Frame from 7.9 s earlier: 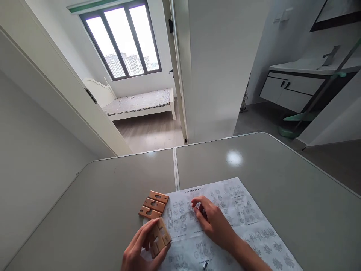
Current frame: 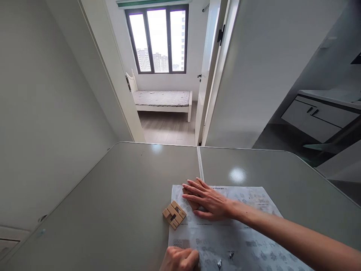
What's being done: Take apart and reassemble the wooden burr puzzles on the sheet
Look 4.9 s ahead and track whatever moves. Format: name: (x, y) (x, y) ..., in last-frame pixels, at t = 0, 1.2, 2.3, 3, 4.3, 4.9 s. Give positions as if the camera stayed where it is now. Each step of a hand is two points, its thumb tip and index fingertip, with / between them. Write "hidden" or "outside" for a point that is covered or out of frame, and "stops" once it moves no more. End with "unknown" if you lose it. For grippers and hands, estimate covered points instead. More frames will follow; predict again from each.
brown slotted wooden slat: hidden (239, 234) (243, 232) (247, 236) (241, 236) (242, 238)
brown slotted wooden slat: hidden (218, 230) (218, 233) (219, 233) (215, 240) (232, 246)
left hand: (188, 258)/outside (206, 246)/(209, 250) (215, 245)/(226, 218) (221, 248)/(223, 217) (225, 263)/(215, 225) (226, 234)/(223, 231)
right hand: (197, 212)/(182, 197) (234, 250)/(238, 222) (248, 245)/(244, 236) (253, 247)/(248, 244) (249, 248)/(242, 243) (251, 251)/(243, 246)

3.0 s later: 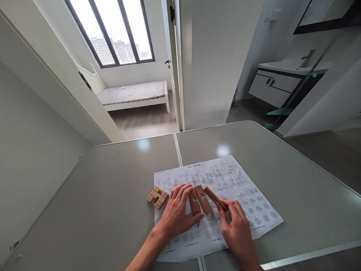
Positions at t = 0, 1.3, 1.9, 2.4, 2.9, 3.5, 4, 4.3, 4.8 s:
brown slotted wooden slat: (195, 204) (191, 211) (201, 210) (201, 205) (204, 208) stops
left hand: (198, 215)/(196, 191) (202, 225)/(190, 199) (194, 202)/(195, 201) (200, 208)/(203, 211) (202, 210)/(206, 218) stops
right hand: (219, 205)/(218, 205) (215, 207)/(211, 206) (216, 208)/(212, 207) (220, 208)/(217, 205) (217, 211)/(212, 199) (216, 211)/(211, 200) (216, 213)/(210, 200) stops

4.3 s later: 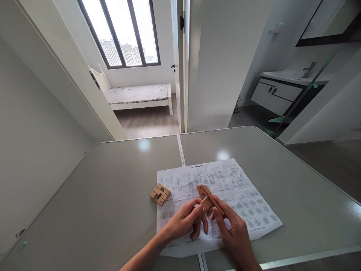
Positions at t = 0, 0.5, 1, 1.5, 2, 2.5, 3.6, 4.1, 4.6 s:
right hand: (216, 211)/(211, 198) (216, 211)/(211, 199) (215, 214)/(209, 198) (223, 210)/(218, 195) (220, 211)/(215, 195) (219, 212)/(213, 195) (219, 211)/(213, 194) (219, 210)/(216, 194) (218, 208)/(214, 201)

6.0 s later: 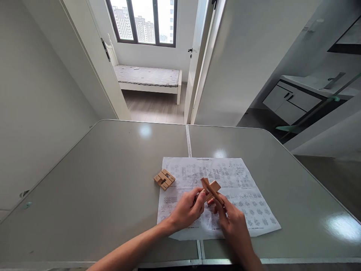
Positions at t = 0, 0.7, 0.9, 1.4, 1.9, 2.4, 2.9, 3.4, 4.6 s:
brown slotted wooden slat: (213, 192) (213, 192) (212, 192) (212, 192) (213, 192) (213, 192) (213, 192) (198, 176) (205, 201)
brown slotted wooden slat: (206, 182) (206, 182) (206, 182) (206, 182) (206, 182) (206, 182) (206, 182) (206, 182) (223, 196)
brown slotted wooden slat: (210, 191) (211, 191) (210, 190) (210, 190) (211, 191) (210, 191) (211, 191) (198, 176) (213, 197)
left hand: (207, 192)/(209, 201) (207, 193)/(210, 200) (206, 193)/(209, 200) (206, 192)/(208, 201) (206, 193)/(209, 201) (206, 193)/(210, 200) (207, 193)/(209, 202) (195, 179)/(199, 186) (209, 200)/(212, 197)
right hand: (217, 203)/(210, 199) (217, 203)/(211, 200) (216, 203)/(209, 200) (215, 203)/(210, 197) (216, 203)/(210, 197) (216, 203)/(210, 198) (216, 203)/(210, 198) (208, 200)/(213, 190) (233, 202)/(227, 191)

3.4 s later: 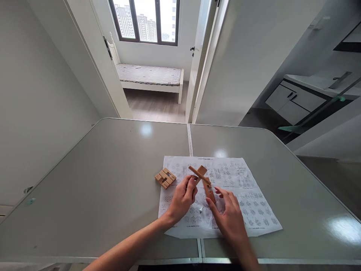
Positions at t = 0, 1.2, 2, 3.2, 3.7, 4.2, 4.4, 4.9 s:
brown slotted wooden slat: (200, 175) (206, 200) (210, 199) (210, 200) (210, 198) (209, 200) (209, 200) (206, 200)
brown slotted wooden slat: (209, 191) (225, 195) (228, 194) (230, 196) (222, 196) (221, 197) (220, 196) (214, 197)
brown slotted wooden slat: (199, 175) (215, 196) (214, 191) (216, 193) (214, 194) (212, 194) (211, 194) (209, 195)
left hand: (197, 178)/(200, 185) (210, 199)/(213, 196) (212, 199)/(217, 194) (213, 202)/(220, 195) (212, 202)/(214, 196) (212, 203)/(211, 203) (210, 202)/(211, 200) (207, 202)/(211, 200)
right hand: (209, 199)/(214, 189) (235, 201)/(228, 190) (235, 201)/(227, 194) (238, 203)/(228, 184) (228, 202)/(221, 186) (228, 204)/(221, 187) (227, 204)/(219, 188) (221, 203)/(213, 188)

